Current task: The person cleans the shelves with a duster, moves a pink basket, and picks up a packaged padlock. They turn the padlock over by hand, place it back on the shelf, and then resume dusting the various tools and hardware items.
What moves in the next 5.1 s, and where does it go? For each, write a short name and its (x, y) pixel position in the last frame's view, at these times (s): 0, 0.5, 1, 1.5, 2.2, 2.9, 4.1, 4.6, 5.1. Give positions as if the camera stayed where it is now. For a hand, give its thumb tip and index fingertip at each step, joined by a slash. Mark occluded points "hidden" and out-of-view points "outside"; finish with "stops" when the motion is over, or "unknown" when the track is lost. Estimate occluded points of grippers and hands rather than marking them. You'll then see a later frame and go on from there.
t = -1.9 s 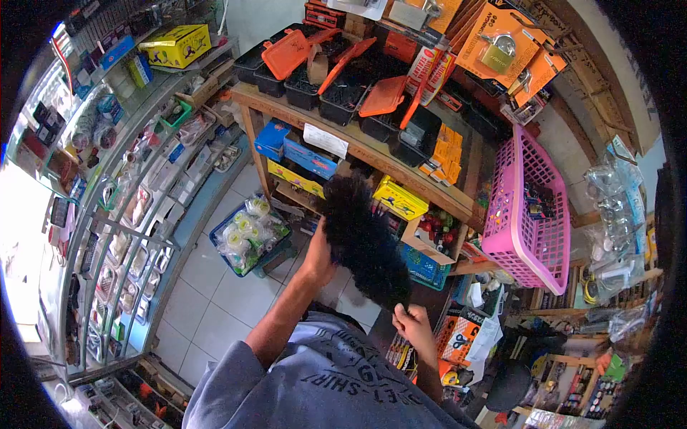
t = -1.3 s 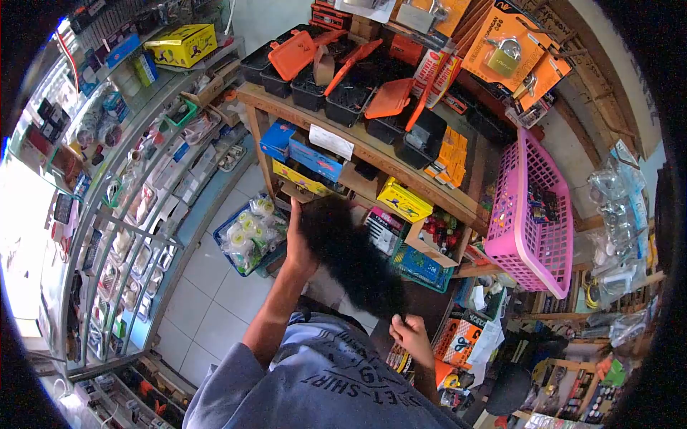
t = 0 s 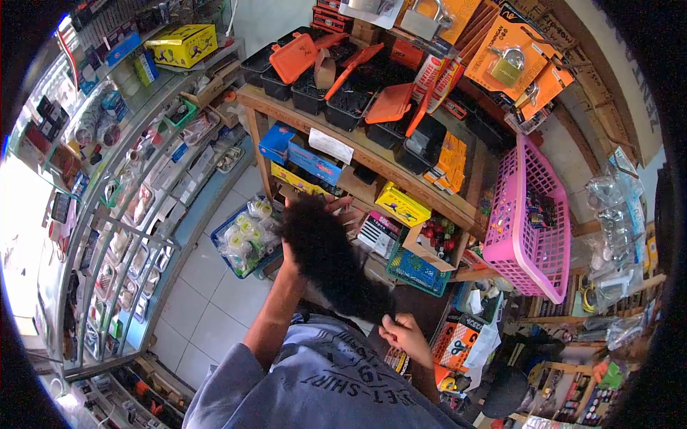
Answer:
black feather duster with pink handle: (335, 261) (336, 258) (344, 255) (343, 254) (334, 260) (333, 266) (352, 270) (362, 258) (341, 250)
brass padlock in dark blue package: hidden hidden hidden hidden hidden hidden (305, 210) (313, 228) hidden
left hand: (289, 197)/(337, 191) (287, 196)/(334, 190) (285, 197)/(328, 188) (282, 197)/(328, 184) (276, 201)/(323, 192) (281, 198)/(323, 189) (286, 196)/(325, 187) (311, 211)/(325, 207) (277, 199)/(316, 182)
right hand: (381, 319)/(384, 338) (385, 313)/(380, 331) (388, 310)/(385, 328) (384, 314)/(384, 335) (389, 313)/(386, 334) (386, 317)/(386, 337) (389, 325)/(390, 342) (398, 323)/(392, 340) (374, 313)/(376, 325)

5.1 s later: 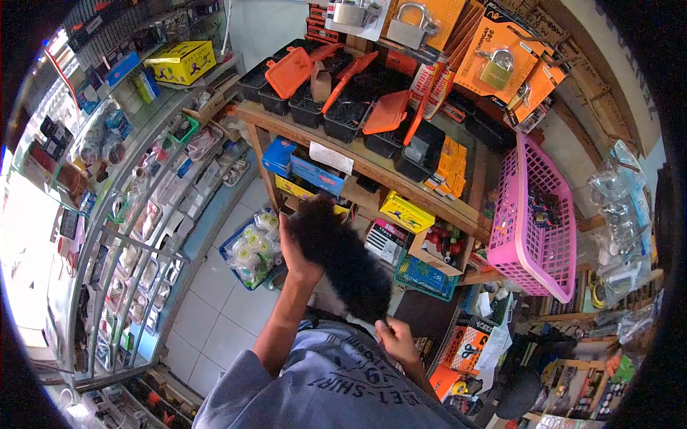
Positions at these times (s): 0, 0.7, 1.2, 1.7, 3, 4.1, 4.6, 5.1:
black feather duster with pink handle: (346, 261) (344, 260) (337, 262) (332, 265) (478, 194) (473, 191) stops
brass padlock in dark blue package: hidden hidden hidden (323, 222) (316, 226) (551, 204) (591, 147) (566, 120)
left hand: (280, 214)/(317, 195) (293, 219)/(314, 200) (298, 217)/(322, 200) (302, 222)/(325, 203) (298, 212)/(311, 201) (546, 217)/(556, 185) (588, 175)/(589, 143) (554, 192)/(546, 129)
right hand: (380, 321)/(383, 333) (382, 319)/(388, 331) (377, 319)/(382, 333) (377, 316)/(382, 331) (467, 242)/(478, 227) (548, 237)/(533, 230) (599, 188)/(577, 178) (572, 150)/(552, 144)

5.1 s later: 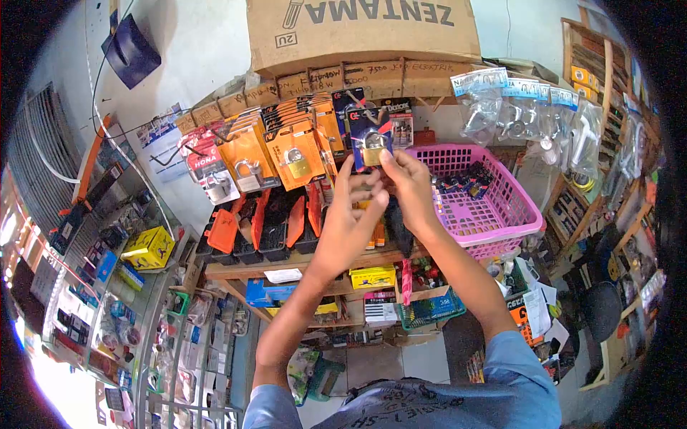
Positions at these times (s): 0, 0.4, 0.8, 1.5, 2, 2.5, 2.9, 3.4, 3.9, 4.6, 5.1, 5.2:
black feather duster with pink handle: (400, 231) (400, 231) (400, 231) (400, 231) (400, 231) (400, 231) (400, 231) (400, 231) (401, 220) (334, 354) (335, 370) (338, 351)
brass padlock in dark blue package: (370, 137) (351, 115) (348, 113) (348, 113) (348, 113) (348, 113) (348, 113) (348, 113) (348, 113) hidden hidden hidden
brass padlock in dark blue package: hidden hidden hidden hidden (476, 189) (484, 219) (510, 189) (398, 349) (372, 358) (326, 347) (296, 337) (284, 348)
left hand: (384, 198)/(356, 162) (382, 291)/(379, 259) (319, 366)/(318, 357) (336, 385)/(334, 383) (340, 391)/(343, 395) (382, 359)/(383, 366) (378, 355)/(383, 358) (374, 326)/(414, 344) (348, 341)/(378, 347) (276, 333)/(298, 317) (270, 340)/(289, 322) (267, 342)/(286, 324)
right hand: (385, 153)/(374, 163) (362, 124)/(355, 138) (409, 177)/(419, 185) (457, 179)/(465, 181) (465, 180)/(466, 180) (491, 222)/(485, 212) (518, 191)/(514, 181) (406, 342)/(397, 332) (414, 263)/(400, 269) (398, 373)/(395, 362) (397, 377)/(389, 371) (396, 374)/(391, 367)

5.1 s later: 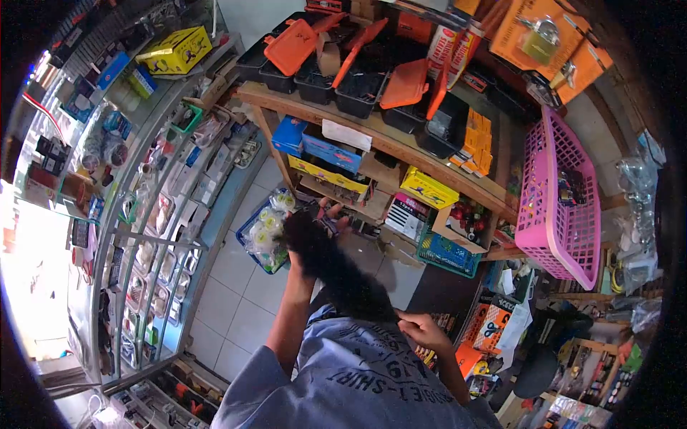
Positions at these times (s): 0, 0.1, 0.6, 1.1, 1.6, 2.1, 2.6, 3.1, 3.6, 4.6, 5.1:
black feather duster with pink handle: (339, 270) (351, 249) (351, 240) (340, 240) (346, 242) (326, 235) (317, 244) (317, 257) (321, 248) (319, 244) (313, 248)
brass padlock in dark blue package: (325, 223) (302, 228) (297, 222) (290, 223) (292, 223) (280, 216) (268, 209) (255, 201) stops
left hand: (290, 212)/(326, 199) (284, 212)/(319, 198) (286, 206)/(311, 194) (269, 213)/(295, 199) (276, 206)/(310, 195) (271, 199)/(303, 186) (261, 206)/(299, 193) (241, 206)/(275, 187) (244, 205)/(281, 191) (244, 199)/(264, 183) (242, 206)/(265, 184)
right hand: (402, 320)/(397, 308) (403, 316)/(400, 303) (390, 314)/(386, 304) (380, 311)/(375, 312) (386, 312)/(383, 317) (374, 305)/(373, 291) (363, 310)/(365, 298) (369, 323)/(367, 314) (368, 314)/(369, 324) (369, 312)/(368, 301) (369, 314)/(370, 300)

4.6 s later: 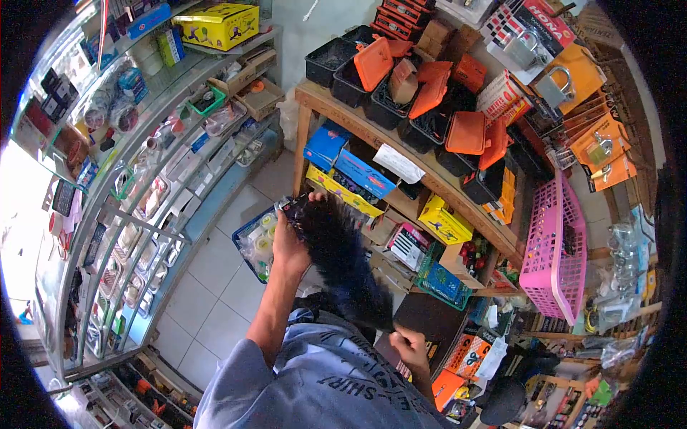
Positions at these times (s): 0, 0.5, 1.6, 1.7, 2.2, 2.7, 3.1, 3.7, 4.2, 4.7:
black feather duster with pink handle: (343, 264) (339, 268) (344, 270) (336, 273) (345, 269) (357, 253) (346, 255) (328, 260) (317, 268) (339, 253)
brass padlock in dark blue package: (296, 212) (294, 211) (296, 214) (296, 214) (294, 229) (312, 236) (303, 237) hidden hidden (287, 226)
left hand: (282, 206)/(314, 194) (276, 213)/(311, 195) (275, 213)/(317, 203) (275, 212)/(316, 204) (271, 216)/(315, 200) (282, 221)/(320, 209) (284, 223)/(322, 213) (285, 225)/(331, 212) (256, 218)/(300, 203) (262, 217)/(306, 202)
right hand: (390, 336)/(388, 325) (391, 337)/(391, 324) (398, 339)/(395, 332) (398, 340)/(394, 334) (394, 339)/(393, 326) (387, 333)/(383, 322) (388, 330)/(383, 320) (383, 333)/(377, 343) (381, 329)/(374, 328) (382, 331)/(377, 321)

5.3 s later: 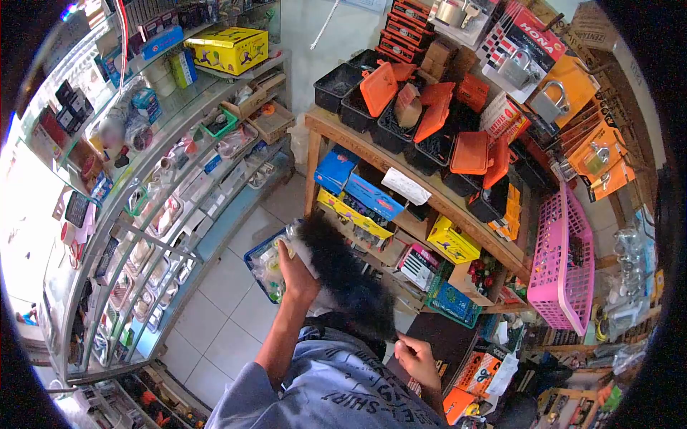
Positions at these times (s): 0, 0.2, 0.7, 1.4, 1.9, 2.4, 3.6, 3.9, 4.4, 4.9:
black feather duster with pink handle: (347, 277) (340, 284) (356, 273) (353, 275) (337, 303) (351, 293) (346, 301) (363, 301) (507, 269) (542, 238)
brass padlock in dark blue package: (302, 250) (292, 246) (309, 252) (310, 254) (317, 247) (303, 238) (333, 248) (338, 255) (345, 266) (318, 322)
left hand: (281, 238)/(320, 226) (285, 239)/(321, 225) (289, 239)/(327, 228) (287, 239)/(327, 224) (278, 236)/(326, 225) (274, 230)/(316, 214) (303, 236)/(336, 225) (312, 234)/(349, 226) (321, 244)/(358, 241) (285, 302)/(324, 307)
right hand: (394, 348)/(391, 339) (393, 347)/(389, 341) (396, 348)/(393, 354) (397, 352)/(390, 354) (398, 356)/(392, 352) (405, 359)/(400, 350) (400, 354)/(394, 342) (406, 360)/(400, 348) (481, 353)/(473, 362) (521, 278)/(523, 268)

